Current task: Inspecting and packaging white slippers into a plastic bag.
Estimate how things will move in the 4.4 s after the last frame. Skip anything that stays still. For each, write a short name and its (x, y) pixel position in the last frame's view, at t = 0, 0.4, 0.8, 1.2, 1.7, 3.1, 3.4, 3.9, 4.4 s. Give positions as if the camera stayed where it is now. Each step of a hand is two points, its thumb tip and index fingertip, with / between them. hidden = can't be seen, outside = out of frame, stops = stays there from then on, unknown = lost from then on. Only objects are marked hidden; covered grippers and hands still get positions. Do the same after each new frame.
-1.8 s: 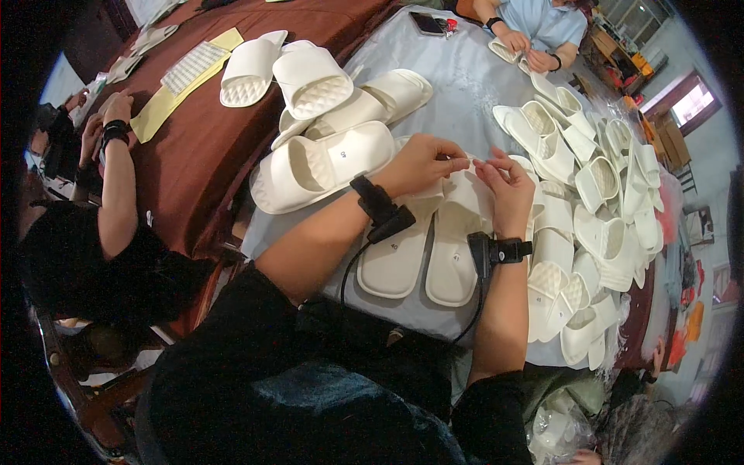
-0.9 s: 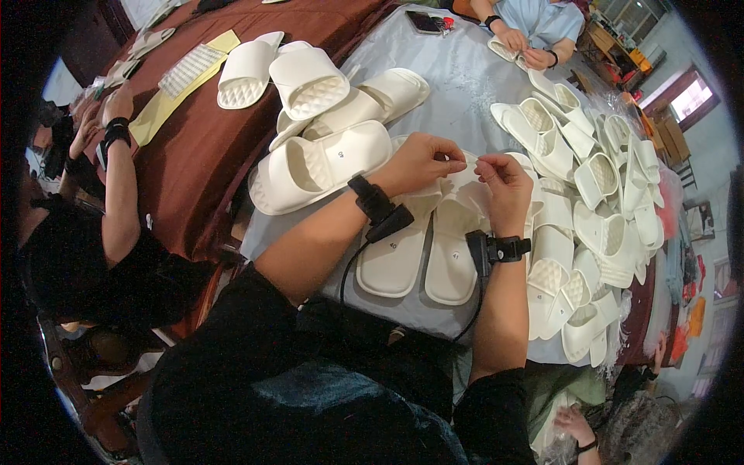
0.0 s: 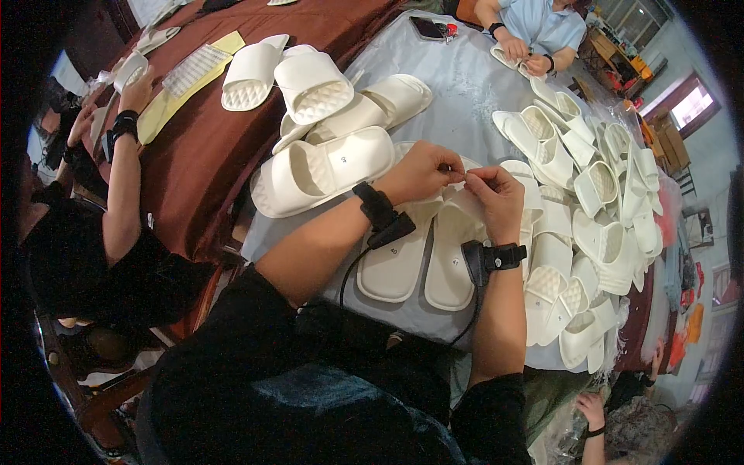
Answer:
white slipper: (399, 232) (399, 232) (399, 232) (399, 232) (399, 232) (399, 232) (450, 198) hidden hidden
white slipper: (456, 235) (456, 235) (456, 235) (456, 235) (456, 235) (468, 227) (516, 202) hidden hidden
left hand: (463, 179)/(459, 175) (465, 173)/(462, 170) (462, 176)/(460, 174) (461, 178)/(459, 175) (458, 177)/(458, 171) (475, 170)/(484, 148) (463, 203)/(481, 177) (342, 364)/(355, 348) (353, 363)/(352, 355)
right hand: (469, 176)/(471, 174) (471, 174)/(475, 171) (469, 176)/(473, 173) (466, 178)/(469, 172) (470, 175)/(472, 169) (416, 257)/(422, 221) (440, 224)/(473, 189) (585, 262)/(585, 250) (419, 377)/(409, 355)

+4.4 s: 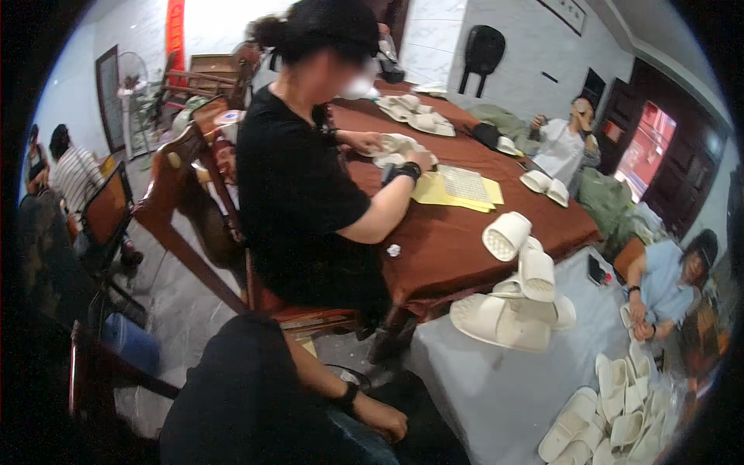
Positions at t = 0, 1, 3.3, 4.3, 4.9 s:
left hand: (387, 445)/(391, 440) outside outside (321, 405)/(323, 405) (375, 433)/(377, 431)

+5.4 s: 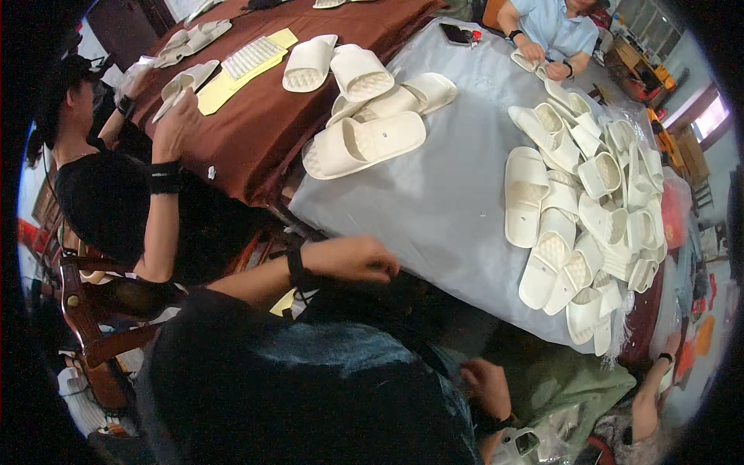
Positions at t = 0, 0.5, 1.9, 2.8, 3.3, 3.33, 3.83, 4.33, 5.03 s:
white slipper: (365, 145) (367, 145) (362, 168) (399, 124) stops
white slipper: (391, 103) (391, 103) (405, 119) (466, 184) (414, 188) (410, 183) (412, 171) (422, 188) (414, 205)
white slipper: (425, 93) (425, 93) (445, 99) (463, 233) (437, 235) (434, 232) (460, 211) (498, 226) (469, 205)
left hand: (383, 280)/(390, 274) (360, 180)/(373, 159) (355, 181)/(365, 158) (421, 138)/(419, 118) (392, 145)/(404, 150) (386, 143)/(398, 147) (363, 130)/(377, 127) (432, 116)/(434, 126) (424, 191)/(449, 163)
right hand: (465, 375)/(466, 369) (461, 187)/(459, 158) (428, 121)/(431, 113) (485, 234)/(492, 220) (456, 254)/(458, 211) (459, 256)/(462, 208) (509, 248)/(513, 237) (548, 177)/(546, 169) (488, 220)/(489, 188)

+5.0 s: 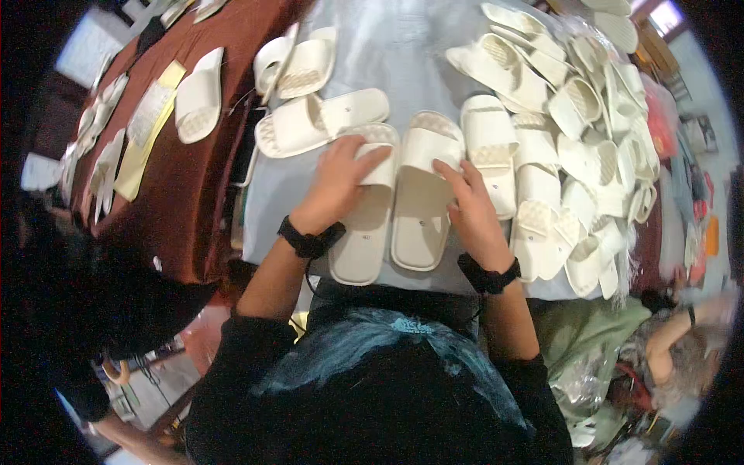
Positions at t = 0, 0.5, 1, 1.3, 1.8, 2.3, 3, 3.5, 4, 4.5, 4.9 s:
white slipper: (366, 205) (364, 182) (362, 196) (368, 193) (365, 195) (373, 188) (374, 198) (368, 188) (366, 189) (371, 183) (371, 183)
thin clear plastic tie: hidden hidden hidden hidden hidden hidden hidden hidden hidden (570, 312) (467, 292)
left hand: (371, 188)/(387, 149) (367, 166)/(385, 125) (389, 181)/(410, 129) (403, 181)/(413, 135) (415, 183)/(425, 137) (425, 182)/(432, 136) (422, 188)/(429, 138) (394, 175)/(414, 131) (390, 172)/(409, 130) (394, 176)/(407, 129) (323, 202)/(325, 180)
right hand: (452, 200)/(443, 165) (503, 240)/(507, 214) (612, 267)/(619, 262) (608, 253)/(613, 257) (610, 266)/(609, 266) (615, 259)/(617, 260) (621, 276)/(623, 273) (598, 292)/(599, 293) (575, 337)/(578, 339) (565, 354)/(574, 349) (483, 299)/(488, 292)

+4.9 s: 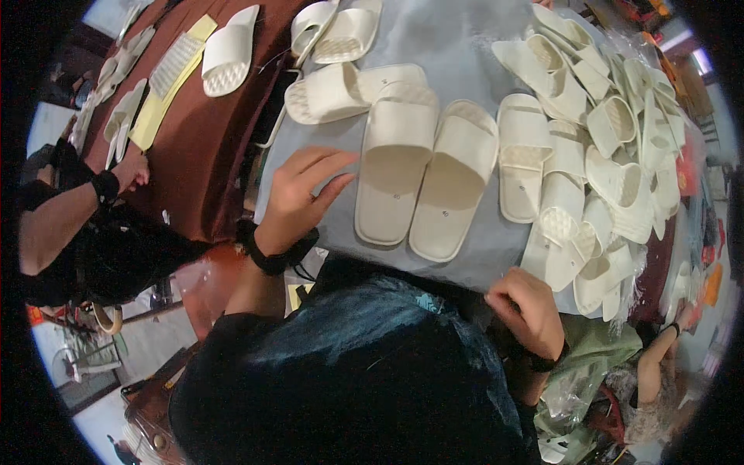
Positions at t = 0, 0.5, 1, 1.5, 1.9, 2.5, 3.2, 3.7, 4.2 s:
thin clear plastic tie: (477, 292) (464, 262) (449, 260) (432, 250) (423, 247) (412, 189) (349, 113) (402, 195) (405, 193)
left hand: (345, 176)/(351, 154) (399, 225)/(417, 201) (428, 246)/(429, 238) (410, 251)/(408, 242) (395, 249)/(392, 244) (399, 184)/(396, 177) (339, 125)/(336, 108) (393, 205)/(400, 181) (387, 207)/(393, 198)
right hand: (492, 301)/(498, 295) (480, 264)/(484, 261) (468, 267)/(474, 263) (455, 257)/(463, 252) (448, 253)/(457, 249) (445, 224)/(444, 216) (446, 213)/(444, 203) (469, 227)/(471, 218) (460, 232)/(460, 223)

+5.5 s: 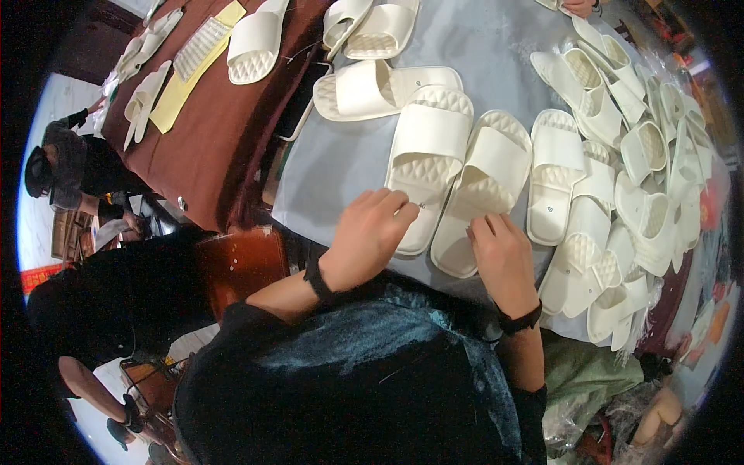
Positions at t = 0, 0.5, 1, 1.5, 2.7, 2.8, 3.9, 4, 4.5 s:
white slipper: (482, 192) (489, 191) (489, 192) (492, 194) (502, 201) (503, 199) (531, 219) stops
thin clear plastic tie: (425, 206) (448, 168) (434, 95) (424, 97) (436, 90) (441, 90) (485, 97) (485, 97) (476, 109)
left hand: (405, 222)/(411, 213) (420, 188)/(434, 168) (424, 90)/(406, 85) (415, 91)/(401, 93) (417, 87)/(411, 81) (425, 86)/(418, 81) (489, 88)/(483, 83) (488, 88)/(483, 84) (480, 100)/(473, 97)
right hand: (478, 238)/(478, 230) (479, 216)/(480, 196) (457, 212)/(472, 174) (455, 210)/(469, 175) (461, 210)/(472, 172) (461, 210)/(471, 173) (475, 215)/(481, 181) (483, 210)/(489, 177) (476, 114)/(473, 113)

